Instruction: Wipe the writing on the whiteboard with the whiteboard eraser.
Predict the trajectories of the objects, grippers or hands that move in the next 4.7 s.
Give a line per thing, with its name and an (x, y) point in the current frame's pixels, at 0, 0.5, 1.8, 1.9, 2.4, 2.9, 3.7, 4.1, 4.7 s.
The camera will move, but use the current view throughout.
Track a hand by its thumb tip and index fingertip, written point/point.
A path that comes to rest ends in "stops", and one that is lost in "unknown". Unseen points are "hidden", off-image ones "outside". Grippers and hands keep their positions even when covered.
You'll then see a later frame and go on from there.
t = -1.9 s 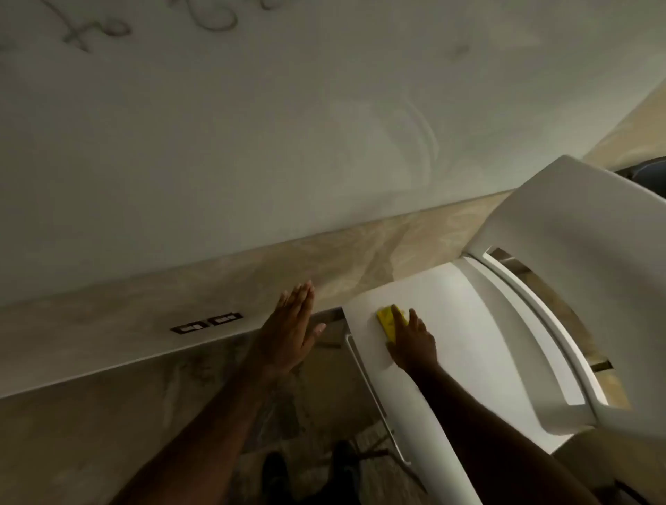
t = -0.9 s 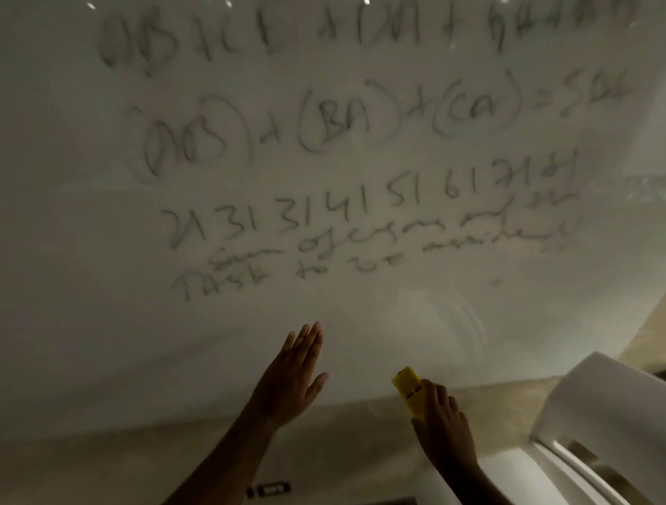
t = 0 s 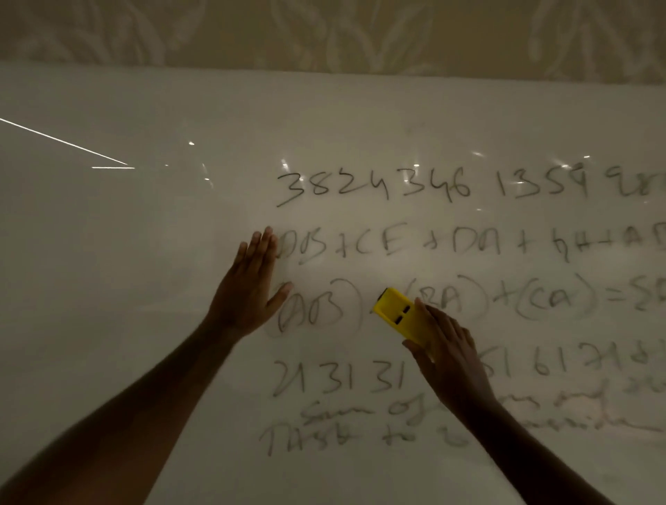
yellow whiteboard eraser: (406, 318) (386, 239) (313, 171) (293, 161) (328, 175) (347, 203) (375, 157) (390, 201) (416, 196)
left hand: (287, 279)/(267, 236) (265, 227)/(247, 192) (254, 226)/(238, 194) (254, 227)/(238, 194) (252, 228)/(238, 194) (255, 224)/(239, 191) (292, 202)/(271, 166) (312, 199)/(285, 159) (350, 208)/(321, 163)
right hand: (408, 339)/(422, 298) (389, 264)/(392, 230) (313, 180)/(314, 148) (296, 176)/(298, 142) (335, 182)/(335, 150) (353, 216)/(352, 190) (380, 171)/(387, 140) (398, 215)/(399, 190) (424, 211)/(426, 185)

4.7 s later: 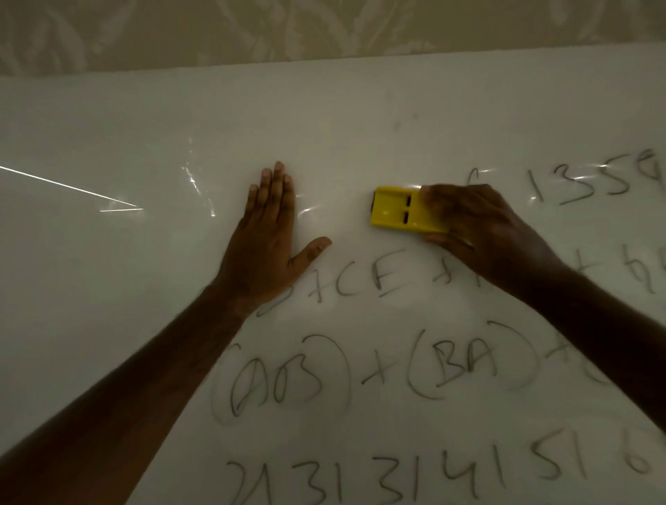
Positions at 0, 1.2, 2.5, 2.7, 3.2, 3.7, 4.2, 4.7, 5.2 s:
yellow whiteboard eraser: (416, 211) (464, 214) (527, 150) (503, 169) (520, 160) (588, 152) (621, 170) (630, 208) (654, 204)
left hand: (324, 234)/(282, 176) (385, 229)/(338, 171) (457, 224)/(401, 159) (480, 220)/(421, 155) (503, 229)/(434, 161) (528, 229)/(454, 161) (542, 228)/(466, 158) (546, 227)/(479, 155) (558, 227)/(493, 155)
right hand: (430, 231)/(430, 194) (475, 236)/(477, 200) (533, 167)/(542, 125) (517, 197)/(519, 154) (533, 179)/(539, 143) (597, 171)/(604, 127) (635, 189)/(643, 146) (650, 222)/(657, 177) outside

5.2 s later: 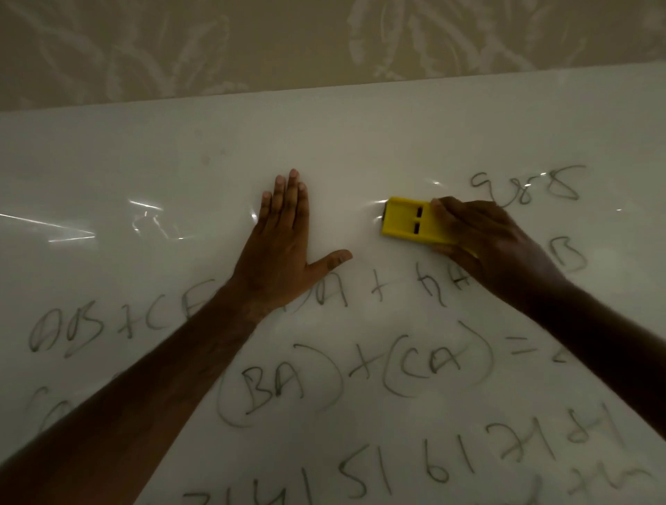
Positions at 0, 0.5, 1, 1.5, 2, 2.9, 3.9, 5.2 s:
yellow whiteboard eraser: (428, 224) (422, 203) (473, 164) (520, 161) (554, 165) (532, 171) (572, 201) (472, 261)
left hand: (346, 250)/(297, 184) (369, 249)/(319, 181) (384, 251)/(332, 181) (395, 252)/(343, 182) (410, 254)/(357, 183) (425, 261)/(376, 187) (419, 269)/(377, 191) (364, 270)/(328, 194)
right hand: (440, 242)/(441, 200) (440, 228)/(442, 185) (482, 187)/(491, 145) (531, 188)/(539, 143) (565, 193)/(580, 149) (548, 200)/(560, 159) (572, 232)/(593, 191) (486, 283)/(489, 241)

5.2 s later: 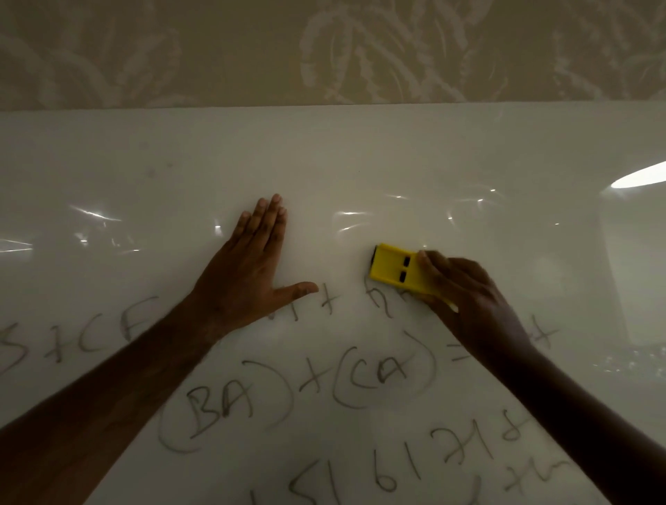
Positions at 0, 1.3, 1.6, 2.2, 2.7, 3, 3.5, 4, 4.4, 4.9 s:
yellow whiteboard eraser: (413, 274) (355, 306) (368, 271) (350, 282) (317, 327) (255, 288) (255, 298) (236, 303) (168, 346) (126, 311)
left hand: (312, 283)/(278, 209) (242, 298)/(209, 229) (228, 305)/(192, 236) (200, 312)/(163, 240) (175, 314)/(138, 242) (172, 311)/(138, 242) (146, 321)/(111, 251) (81, 334)/(54, 258) (67, 332)/(43, 257) (47, 328)/(20, 253)
right hand: (426, 294)/(427, 255) (375, 329)/(368, 289) (380, 292)/(379, 253) (364, 301)/(361, 262) (330, 343)/(323, 302) (266, 311)/(268, 269) (261, 317)/(258, 276) (250, 324)/(245, 282) (183, 363)/(178, 322) (141, 339)/(136, 295)

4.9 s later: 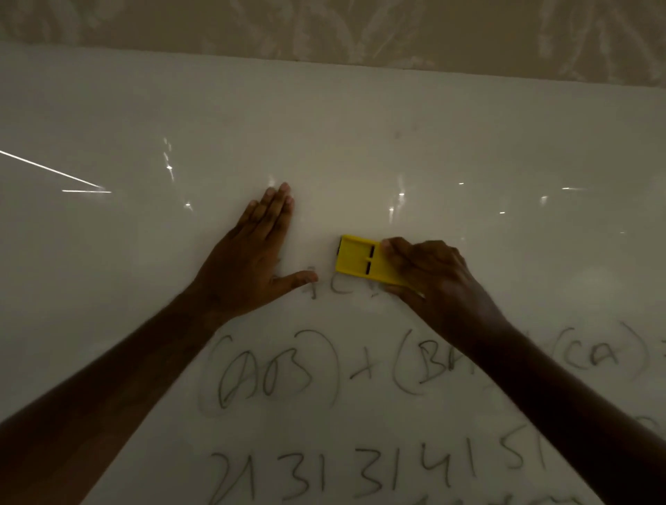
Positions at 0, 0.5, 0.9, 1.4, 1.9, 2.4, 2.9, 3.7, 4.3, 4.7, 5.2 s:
yellow whiteboard eraser: (380, 262) (364, 244) (374, 285) (330, 313) (274, 300) (265, 243) (252, 258) (226, 347) (207, 382) (234, 349) (278, 387)
left hand: (310, 268)/(281, 196) (262, 268)/(237, 196) (236, 279)/(210, 208) (226, 291)/(196, 220) (216, 301)/(186, 230) (208, 306)/(178, 240) (187, 292)/(166, 244) (169, 293)/(149, 250) (165, 302)/(144, 257) (162, 304)/(140, 261) (164, 307)/(141, 262)
right hand: (393, 290)/(391, 249) (374, 266)/(378, 224) (387, 303)/(383, 263) (347, 325)/(343, 286) (290, 322)/(286, 281) (276, 274)/(276, 231) (264, 278)/(263, 236) (252, 356)/(231, 325) (237, 388)/(211, 359) (255, 361)/(242, 325) (307, 385)/(287, 355)

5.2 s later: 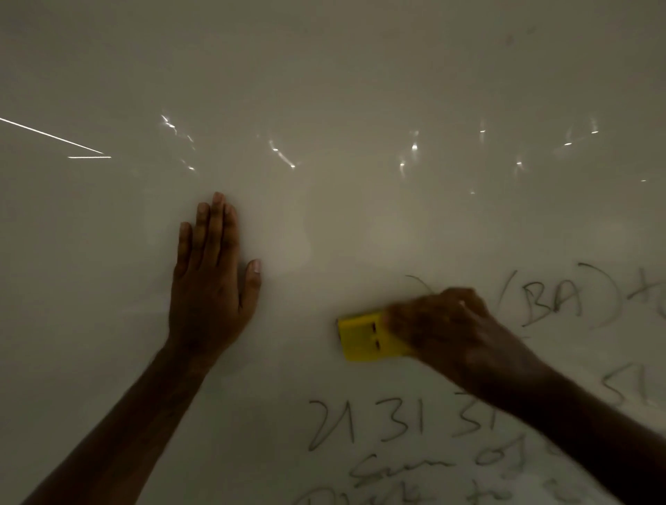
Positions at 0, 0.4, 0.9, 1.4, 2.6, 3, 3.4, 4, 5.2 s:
yellow whiteboard eraser: (383, 334) (374, 326) (402, 277) (474, 297) (566, 331) (558, 281) (612, 284) outside outside
left hand: (248, 256)/(220, 208) (260, 270)/(227, 218) (311, 263)/(289, 208) (343, 266)/(324, 206) (431, 269)/(421, 209) (461, 267)/(452, 207) (476, 266)/(469, 206) (502, 267)/(498, 207) (575, 268)/(577, 207)
right hand: (411, 332)/(392, 302) (400, 344)/(386, 309) (419, 293)/(412, 253) (492, 303)/(479, 267) (591, 335)/(577, 299) (580, 308)/(573, 268) (631, 294)/(625, 254) outside outside

